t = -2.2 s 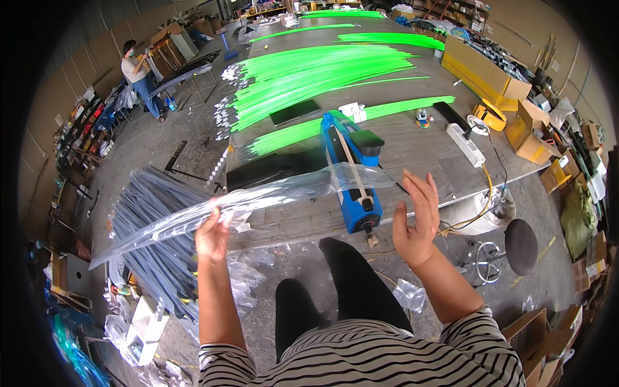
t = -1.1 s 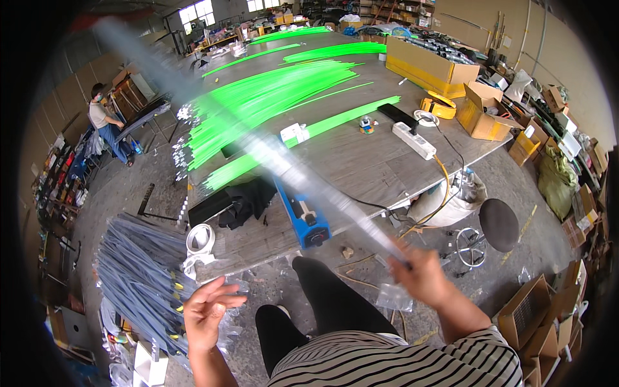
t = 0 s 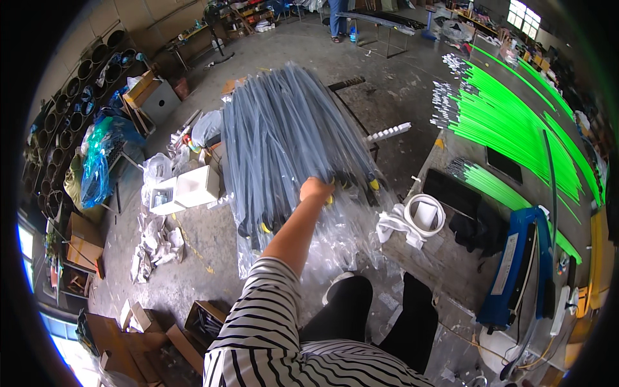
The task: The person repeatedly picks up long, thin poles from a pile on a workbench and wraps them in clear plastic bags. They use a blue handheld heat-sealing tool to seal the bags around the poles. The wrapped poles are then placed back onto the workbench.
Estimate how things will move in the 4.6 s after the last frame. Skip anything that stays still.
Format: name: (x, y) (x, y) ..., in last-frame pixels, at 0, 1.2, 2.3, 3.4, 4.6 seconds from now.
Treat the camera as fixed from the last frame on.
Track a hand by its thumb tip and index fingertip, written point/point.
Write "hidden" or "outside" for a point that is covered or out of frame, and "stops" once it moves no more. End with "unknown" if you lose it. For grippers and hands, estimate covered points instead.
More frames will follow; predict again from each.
long dark pole with yellow tag in clear plastic sleeve: (292, 137) (334, 316) (326, 358) outside (408, 338)
left hand: (330, 185)/(317, 186) (288, 300)/(302, 280) (308, 334)/(321, 311) (411, 365)/(444, 323) (277, 283)/(277, 277)
right hand: (538, 377)/(547, 370) (447, 374)/(437, 364) outside unknown

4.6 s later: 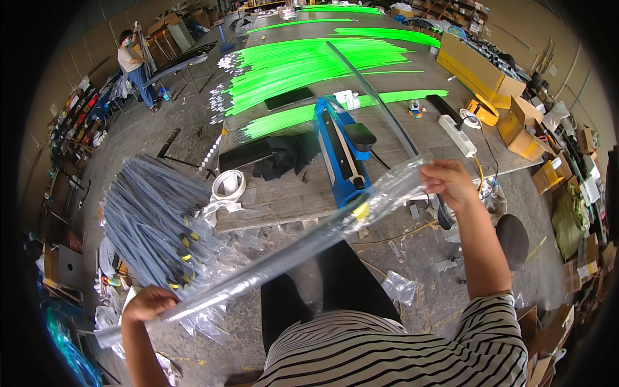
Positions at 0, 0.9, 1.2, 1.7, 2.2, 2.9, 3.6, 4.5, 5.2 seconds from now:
long dark pole with yellow tag in clear plastic sleeve: (261, 271) (236, 197) (234, 198) (231, 195) (232, 197) (230, 196) (195, 228) (435, 88) (395, 96)
left hand: (175, 305)/(178, 304) (166, 213)/(169, 216) (167, 209)/(171, 212) (166, 203)/(170, 206) (163, 201)/(167, 204) (163, 201)/(165, 205) (135, 250)/(138, 254) (207, 255)/(200, 240) (171, 270)/(171, 268)
right hand: (426, 168)/(425, 172) (414, 147)/(411, 125) (393, 164)/(375, 143) (389, 173)/(373, 155) (383, 187)/(369, 179) (376, 189)/(367, 179) (405, 200)/(402, 183) (481, 203)/(482, 186) (461, 176)/(464, 166)

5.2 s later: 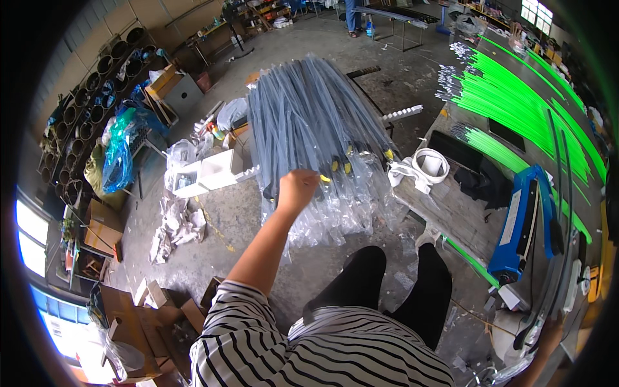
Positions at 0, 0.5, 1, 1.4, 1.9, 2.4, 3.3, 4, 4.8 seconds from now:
long dark pole in clear plastic sleeve: hidden (298, 118) (322, 126) (334, 156) (322, 243) (296, 244) (339, 234) (356, 244) (379, 238)
left hand: (315, 178)/(315, 176) (328, 164)/(315, 165) (382, 210)/(379, 199) (379, 243)/(380, 235) (255, 190)/(258, 188) (244, 220)/(246, 219) (264, 240)/(269, 239) (289, 217)/(290, 212) (305, 195)/(312, 192)
right hand: (550, 322)/(557, 317) (547, 324)/(554, 318) (428, 250)/(441, 226) (430, 292)/(434, 284) (510, 320)/(537, 301) (433, 273)/(453, 254) (486, 226)/(532, 192) (492, 275)/(483, 253) (519, 310)/(513, 301)

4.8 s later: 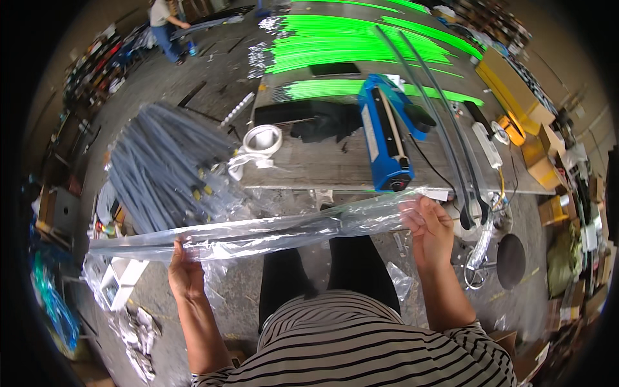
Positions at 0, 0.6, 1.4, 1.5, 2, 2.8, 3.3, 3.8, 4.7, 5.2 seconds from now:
long dark pole in clear plastic sleeve: (242, 238) (266, 157) (261, 141) (260, 138) (258, 138) (259, 140) (240, 153) (221, 177) (449, 119) (448, 121)
left hand: (176, 243)/(180, 235) (214, 157)/(215, 154) (225, 138)/(225, 138) (226, 135)/(227, 136) (228, 132)/(229, 133) (226, 133)/(227, 134) (196, 150)/(197, 150) (196, 168)/(208, 156) (245, 252)/(243, 241) (256, 243)/(258, 237)
right hand: (430, 202)/(418, 199) (436, 134)/(436, 141) (437, 150)/(427, 132) (434, 155)/(425, 138) (424, 171)/(416, 158) (420, 171)/(413, 163) (453, 185)/(455, 171) (368, 259)/(352, 223) (467, 166)/(472, 155) (416, 164)/(415, 169)

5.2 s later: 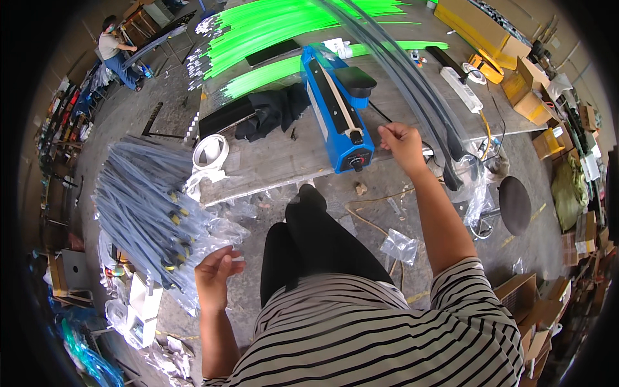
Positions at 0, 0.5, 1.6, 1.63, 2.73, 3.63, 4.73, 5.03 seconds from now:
long dark pole with yellow tag in clear plastic sleeve: hidden hidden hidden hidden hidden (165, 225) (221, 232) (215, 234)
left hand: (228, 256)/(231, 248) (233, 273)/(235, 265) (233, 247)/(236, 242) (231, 248)/(235, 243) (196, 227)/(199, 232) (151, 221)/(159, 217) (150, 243)/(152, 237) (141, 244)/(144, 238)
right hand: (380, 128)/(381, 133) (380, 121)/(380, 124) (363, 160)/(353, 174) (362, 160)/(353, 173) (296, 228)/(298, 232) (362, 254)/(334, 247) (379, 211)/(368, 187) (397, 207)/(386, 186)

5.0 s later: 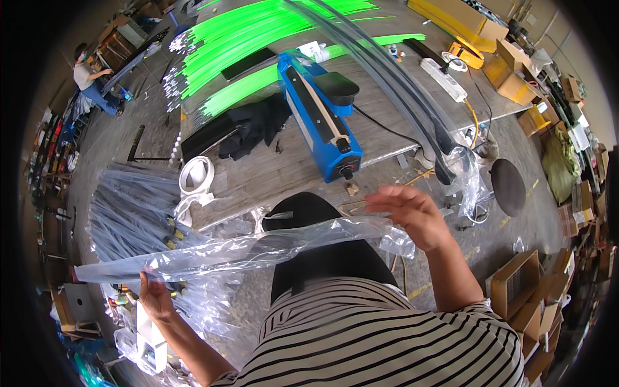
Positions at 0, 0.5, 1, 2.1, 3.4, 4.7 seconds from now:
long dark pole with yellow tag in clear plastic sleeve: (213, 257) (205, 257) (193, 262) (181, 227) (181, 181) (186, 176)
left hand: (141, 276)/(143, 270) (140, 278)/(141, 268) (138, 281)/(136, 266) (133, 261)/(131, 256) (152, 200)/(153, 196) (152, 198)/(153, 206)
right hand: (394, 213)/(380, 193) (386, 197)/(386, 192) (391, 189)/(387, 178) (378, 128)/(382, 141) (371, 121)/(352, 102) (363, 144)/(350, 137)

